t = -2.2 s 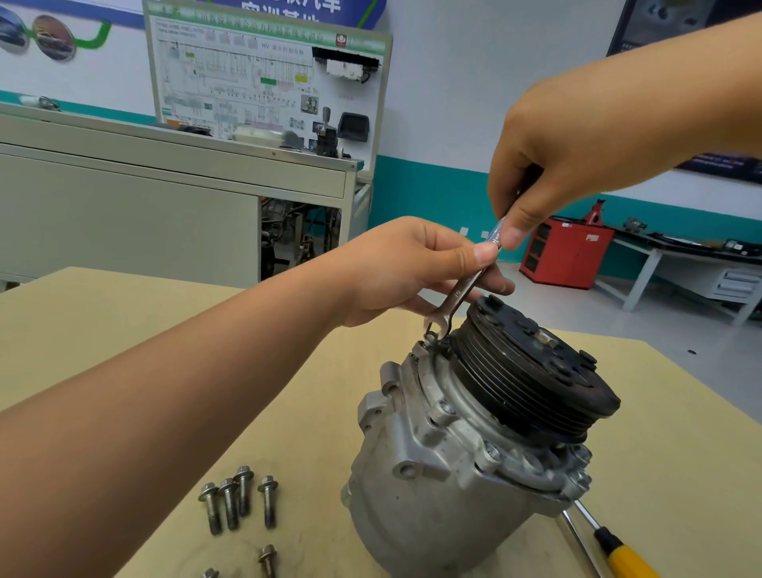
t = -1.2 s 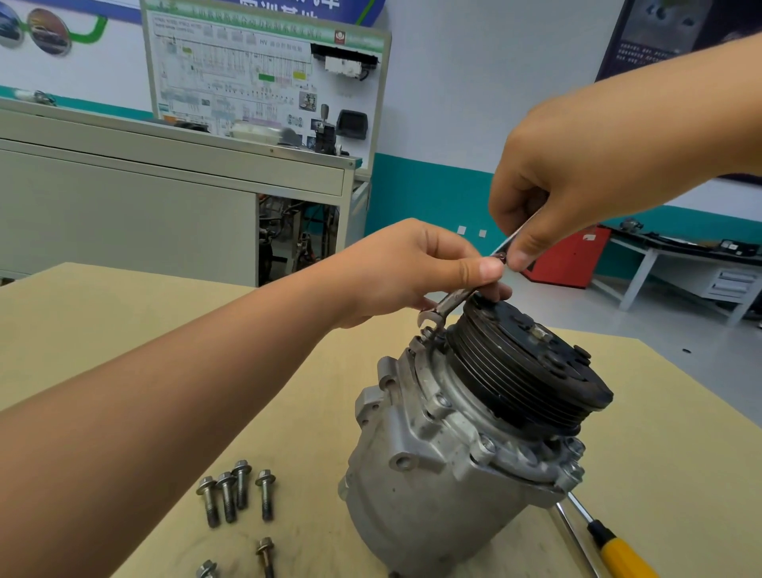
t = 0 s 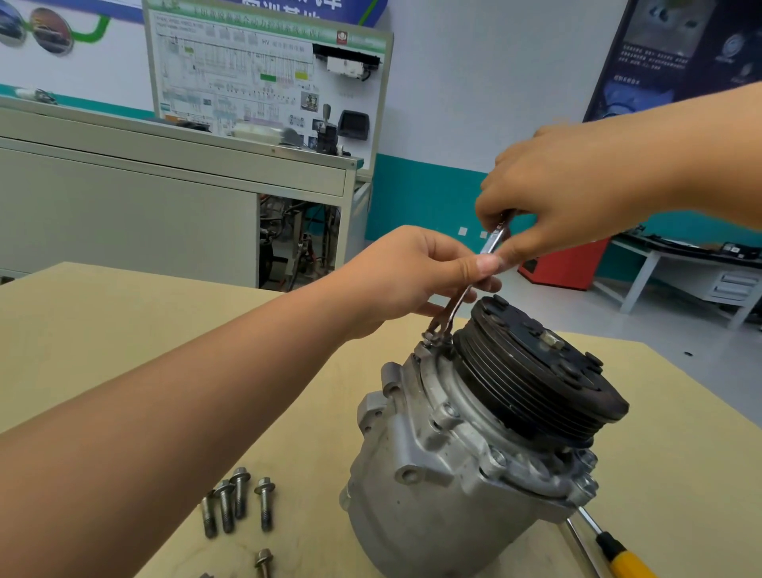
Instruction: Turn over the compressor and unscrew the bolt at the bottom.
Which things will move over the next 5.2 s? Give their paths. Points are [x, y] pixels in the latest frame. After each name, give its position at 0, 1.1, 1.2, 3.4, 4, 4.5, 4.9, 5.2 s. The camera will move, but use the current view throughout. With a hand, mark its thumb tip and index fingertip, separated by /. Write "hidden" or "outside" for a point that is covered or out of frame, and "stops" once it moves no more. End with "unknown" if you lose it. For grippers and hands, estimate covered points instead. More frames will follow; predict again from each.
silver open-end wrench: [486, 253] [468, 251] [467, 253] hidden [572, 363] [607, 374] [675, 417] outside
steel flange bolt: [430, 337] [428, 339] [428, 340] hidden outside outside hidden hidden
left hand: [498, 259]/[498, 281] [478, 267]/[469, 283] [477, 271]/[465, 286] unknown
right hand: [472, 271]/[503, 245] [467, 261]/[471, 237] [469, 267]/[478, 240] unknown

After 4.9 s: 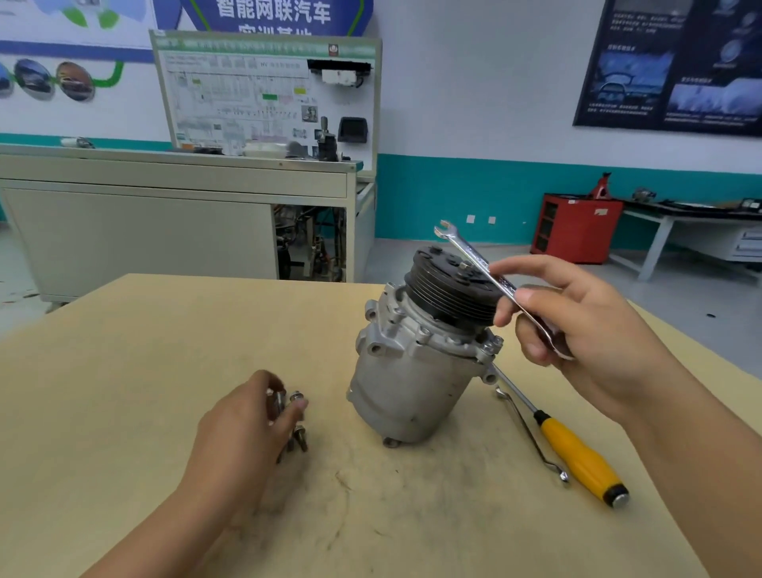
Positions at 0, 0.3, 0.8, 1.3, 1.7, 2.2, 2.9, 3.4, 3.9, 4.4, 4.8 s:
silver open-end wrench: [505, 287] [572, 254] [605, 235] [549, 278] [562, 270] [560, 279] [556, 279] [555, 281] [532, 275] stops
left hand: [303, 391]/[283, 384] [442, 374]/[386, 277] [455, 349]/[432, 278] [457, 357]/[416, 268] [457, 253]/[466, 235] [539, 274]/[524, 276] [561, 305]/[554, 324] [556, 311]/[550, 327] [537, 308]/[525, 313] [526, 303]/[524, 309] [531, 304]/[526, 310]
right hand: [514, 293]/[486, 268] [676, 194]/[537, 246] [614, 197]/[582, 226] [573, 231]/[545, 256] [580, 224]/[566, 247] [586, 238]/[566, 246] [588, 239]/[563, 249] [580, 245]/[555, 254] [556, 220]/[533, 246] [579, 211]/[545, 221] [607, 203]/[563, 224]

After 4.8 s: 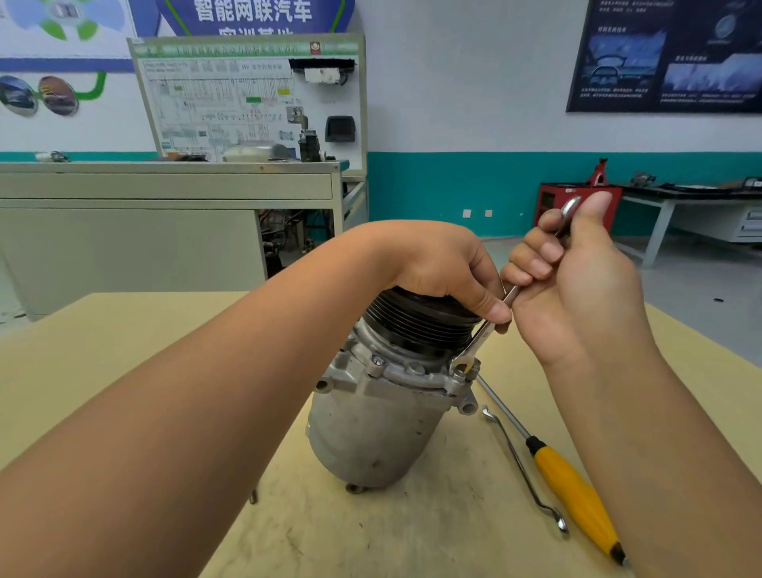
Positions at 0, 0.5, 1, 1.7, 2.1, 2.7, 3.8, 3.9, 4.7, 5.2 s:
silver open-end wrench: [517, 287] [523, 291] [526, 292] [530, 292] [518, 284] [528, 284] [530, 287] [527, 290] [506, 279] [497, 273]
left hand: [511, 319]/[504, 328] [516, 322]/[512, 331] [519, 329]/[515, 339] [525, 332]/[521, 339] [521, 326]/[492, 327] [520, 314]/[509, 328] [526, 327]/[512, 340] [517, 324]/[510, 338] [506, 323]/[491, 320] [499, 320]/[498, 317]
right hand: [599, 189]/[544, 219] [612, 193]/[550, 223] [621, 192]/[554, 226] [624, 202]/[559, 230] [581, 188]/[555, 236] [599, 185]/[557, 226] [618, 190]/[559, 232] [611, 194]/[558, 236] [475, 252]/[482, 263] [482, 255]/[475, 257]

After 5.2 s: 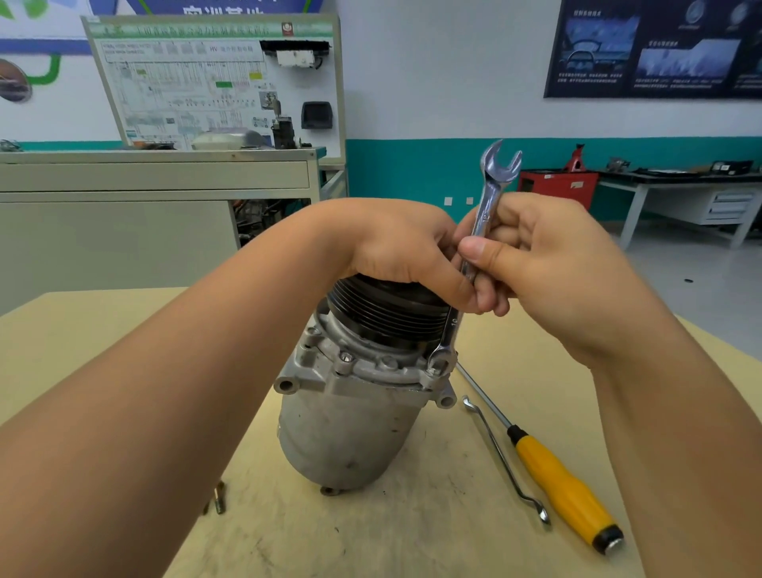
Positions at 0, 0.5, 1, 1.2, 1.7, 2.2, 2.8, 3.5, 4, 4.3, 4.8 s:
silver open-end wrench: [472, 257] [486, 252] [495, 254] [508, 255] [512, 273] [500, 271] [504, 258] [490, 255] [506, 262] [500, 264] [484, 254]
left hand: [475, 308]/[474, 304] [489, 319]/[486, 315] [490, 329]/[477, 316] [488, 323]/[476, 316] [480, 341]/[460, 327] [479, 334]/[477, 327] [503, 329]/[469, 321] [478, 346]/[483, 338] [470, 340]/[462, 330] [474, 332]/[496, 326] [484, 326]/[467, 318]
right hand: [455, 238]/[448, 241] [446, 228]/[451, 238] [462, 230]/[458, 234] [474, 243]/[466, 250] [495, 264]/[464, 269] [494, 243]/[484, 253] [483, 209]/[486, 235] [475, 246]/[462, 249] [487, 249]/[483, 243] [512, 249]/[494, 230] [467, 242]/[459, 232]

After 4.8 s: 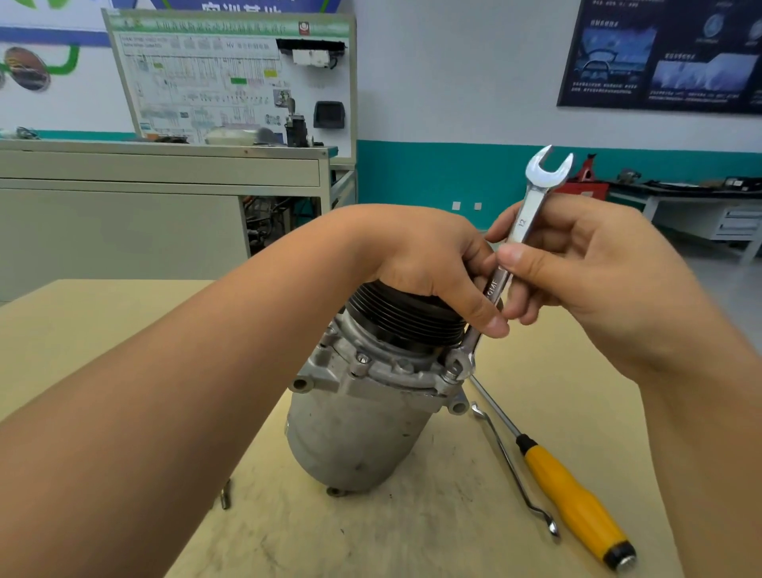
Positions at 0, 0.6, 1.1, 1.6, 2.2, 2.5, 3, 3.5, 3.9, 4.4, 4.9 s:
silver open-end wrench: [507, 260] [525, 257] [536, 259] [530, 268] [511, 256] [524, 256] [532, 259] [538, 264] [545, 268] stops
left hand: [504, 333]/[485, 324] [510, 337]/[489, 328] [510, 343]/[480, 325] [517, 329]/[510, 333] [517, 335]/[510, 318] [509, 340]/[493, 326] [519, 338]/[492, 323] [522, 341]/[488, 319] [531, 348]/[487, 325] [520, 334]/[530, 336] [528, 310]/[534, 316]
right hand: [490, 247]/[483, 237] [509, 233]/[495, 252] [513, 243]/[505, 234] [537, 246]/[525, 222] [500, 237]/[486, 226] [521, 202]/[505, 234] [535, 223]/[494, 239] [542, 235]/[513, 181] [550, 238]/[513, 226] [556, 240]/[523, 225] [566, 221]/[539, 203]

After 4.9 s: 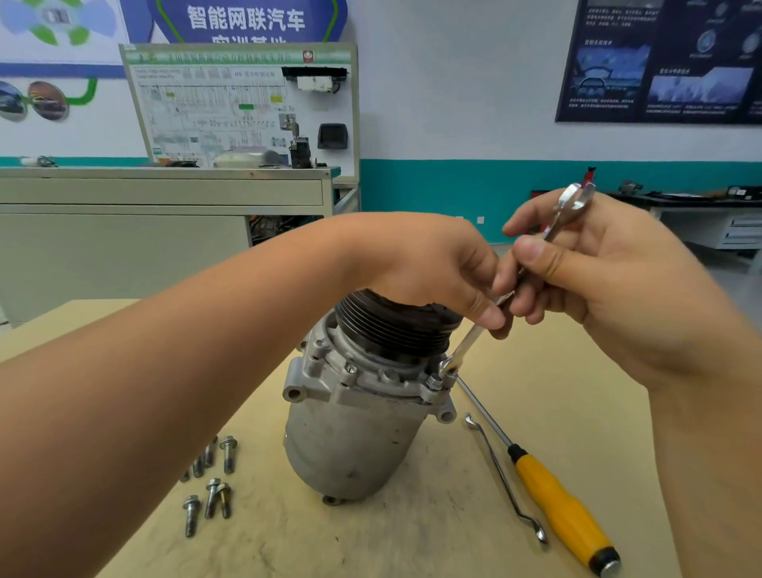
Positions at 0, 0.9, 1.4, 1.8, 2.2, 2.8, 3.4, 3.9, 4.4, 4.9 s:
silver open-end wrench: [514, 285] [512, 294] [513, 294] [507, 300] [510, 300] [506, 289] [497, 277] [495, 275] [500, 276] [509, 282]
left hand: [503, 323]/[510, 329] [509, 311]/[503, 333] [509, 314]/[501, 332] [504, 315]/[494, 337] [509, 316]/[498, 338] [517, 319]/[487, 339] [510, 330]/[458, 330] [501, 328]/[462, 333] [522, 344]/[500, 338] [515, 327]/[497, 332]
right hand: [526, 243]/[505, 227] [531, 249]/[518, 248] [520, 251]/[525, 249] [514, 251]/[516, 252] [515, 255]/[517, 251] [513, 235]/[497, 224] [498, 235]/[487, 232] [507, 237]/[487, 233] [518, 217]/[498, 248] [498, 243]/[485, 230]

